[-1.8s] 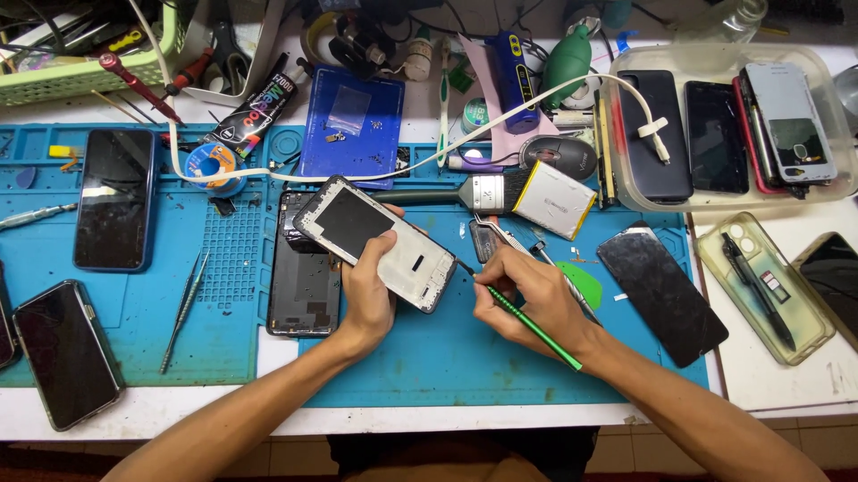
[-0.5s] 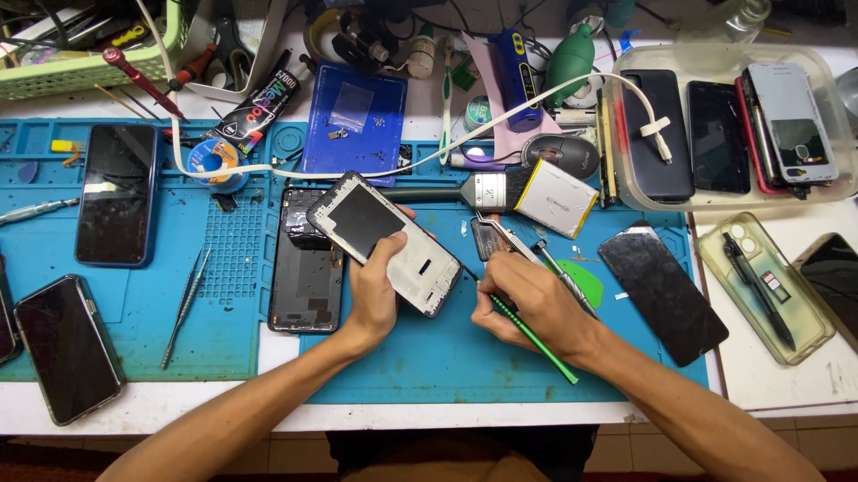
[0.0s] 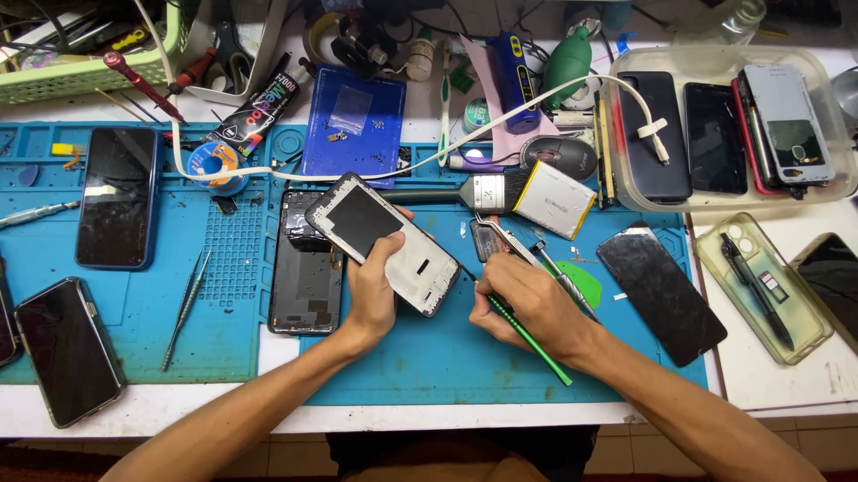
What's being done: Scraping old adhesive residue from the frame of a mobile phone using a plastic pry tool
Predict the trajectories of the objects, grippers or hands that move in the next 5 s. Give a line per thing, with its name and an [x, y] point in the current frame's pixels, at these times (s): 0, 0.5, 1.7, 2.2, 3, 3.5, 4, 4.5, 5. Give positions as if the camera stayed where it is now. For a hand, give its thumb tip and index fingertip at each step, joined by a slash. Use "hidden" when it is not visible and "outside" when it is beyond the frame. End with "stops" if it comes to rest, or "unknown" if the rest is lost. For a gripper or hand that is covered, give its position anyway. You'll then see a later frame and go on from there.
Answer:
silver and black phone frame: [383, 244] [380, 242] [381, 245] [377, 246] [392, 250] [398, 254] [392, 251] [383, 246] [376, 242]
green-handled pry tool: [521, 329] [517, 322] [527, 319] [513, 323] [502, 310] [502, 319] [502, 318] [500, 307] [500, 308]
left hand: [415, 233]/[420, 218] [415, 229]/[410, 222] [419, 226]/[416, 224] [410, 245]/[412, 222] [421, 255]/[424, 234] [424, 247]/[437, 266] [422, 257]/[427, 248] [417, 253]/[410, 229] [406, 246]/[406, 228]
right hand: [476, 289]/[484, 300] [475, 285]/[480, 292] [486, 279]/[491, 284] [474, 291]/[484, 298] [463, 276]/[469, 278] [465, 286]/[470, 290] [463, 282]/[469, 287] [464, 277]/[468, 279] [469, 277]/[472, 274]

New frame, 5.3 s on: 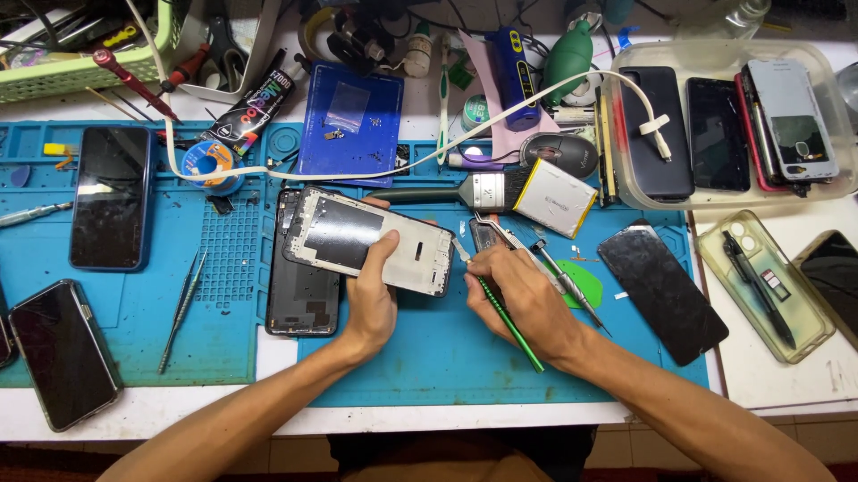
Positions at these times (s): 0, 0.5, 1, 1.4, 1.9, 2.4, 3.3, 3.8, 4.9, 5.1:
silver and black phone frame: [370, 242] [371, 242] [372, 242] [371, 242] [371, 243] [372, 242] [382, 247] [400, 255] [401, 262] [406, 268]
green-handled pry tool: [497, 307] [500, 306] [501, 306] [502, 304] [501, 308] [502, 308] [504, 311] [503, 316] [514, 327] [502, 315]
left hand: [394, 241]/[408, 228] [394, 240]/[416, 237] [394, 243]/[414, 240] [396, 239]/[415, 238] [391, 241]/[416, 246] [394, 240]/[416, 247] [410, 240]/[420, 246] [422, 239]/[444, 231] [420, 230]/[431, 216] [431, 235]/[433, 222]
right hand: [467, 275]/[471, 272] [467, 274]/[472, 269] [467, 273]/[473, 271] [467, 271]/[474, 270] [467, 274]/[472, 273] [469, 274]/[473, 275] [464, 284]/[468, 286] [461, 287]/[466, 288] [468, 292]/[481, 304] [462, 282]/[467, 293]

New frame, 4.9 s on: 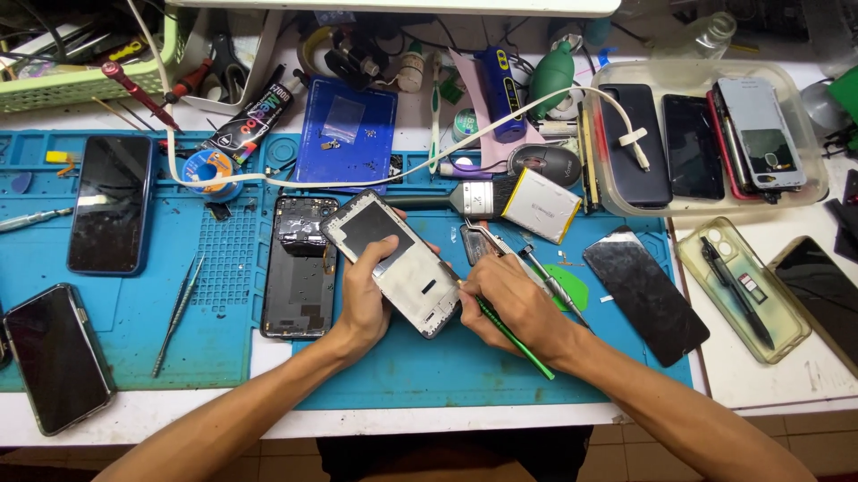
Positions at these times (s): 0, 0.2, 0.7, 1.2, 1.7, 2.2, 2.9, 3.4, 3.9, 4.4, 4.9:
silver and black phone frame: [394, 262] [399, 268] [400, 265] [402, 269] [423, 291] [407, 278] [416, 282] [417, 285] [416, 287] [417, 285] [410, 276]
green-handled pry tool: [503, 325] [491, 315] [502, 329] [502, 324] [500, 308] [505, 316] [498, 318] [499, 321] [501, 325] [496, 308] [498, 325]
left hand: [412, 231]/[422, 219] [423, 236]/[425, 224] [419, 233]/[416, 221] [421, 244]/[417, 221] [440, 261]/[433, 250] [416, 254]/[421, 230] [423, 259]/[423, 236] [422, 266]/[428, 239] [430, 263]/[435, 241] [432, 252]/[432, 243] [426, 242]/[425, 237]
right hand: [458, 293]/[471, 305] [453, 283]/[457, 293] [457, 293]/[469, 302] [463, 291]/[472, 301] [465, 275]/[473, 282] [460, 285]/[461, 283] [457, 285]/[460, 289] [457, 287]/[460, 294] [459, 289]/[464, 295] [455, 275]/[457, 280] [453, 290]/[455, 291]

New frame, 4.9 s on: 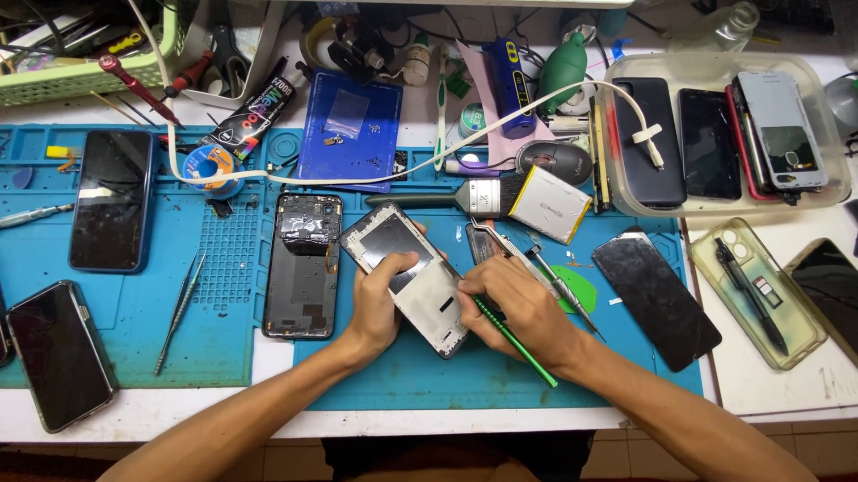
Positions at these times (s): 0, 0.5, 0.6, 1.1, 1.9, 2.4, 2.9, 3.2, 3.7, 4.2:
silver and black phone frame: [414, 278] [415, 278] [419, 281] [428, 288] [427, 288] [423, 286] [431, 292] [431, 292] [434, 297] [439, 301]
left hand: [431, 244]/[430, 238] [412, 247]/[432, 229] [417, 251]/[439, 229] [439, 255]/[445, 242] [432, 253]/[435, 242] [442, 250]/[444, 247] [436, 257]/[444, 253] [431, 262]/[437, 258] [438, 268]/[449, 260] [436, 257]/[437, 223]

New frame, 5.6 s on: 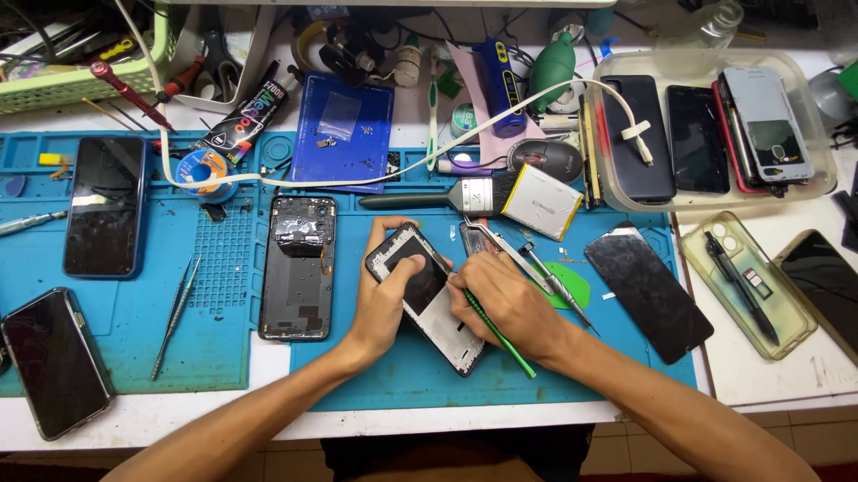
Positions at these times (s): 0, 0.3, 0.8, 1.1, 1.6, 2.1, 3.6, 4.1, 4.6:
green-handled pry tool: [485, 319] [483, 319] [493, 329] [501, 305] [505, 312] [503, 314] [488, 308] [491, 306] [493, 321]
right hand: [450, 282]/[457, 292] [448, 281]/[455, 291] [457, 288]/[466, 298] [462, 272]/[465, 270] [461, 280]/[464, 279] [462, 281]/[463, 285] [448, 276]/[452, 282] [448, 275]/[450, 280] [454, 289]/[457, 292]

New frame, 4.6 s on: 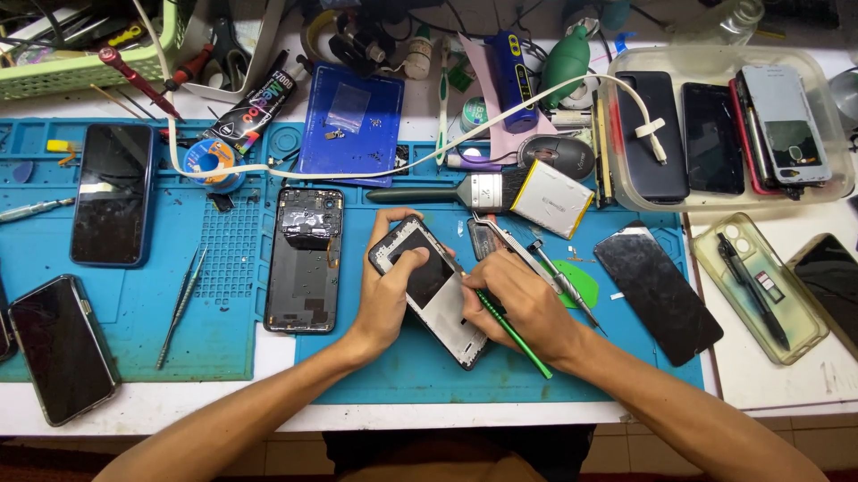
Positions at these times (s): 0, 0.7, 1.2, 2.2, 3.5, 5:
left hand: [425, 249]/[423, 218] [425, 251]/[424, 218] [432, 254]/[433, 220] [435, 255]/[435, 221] [433, 258]/[433, 228] [434, 260]/[437, 229]

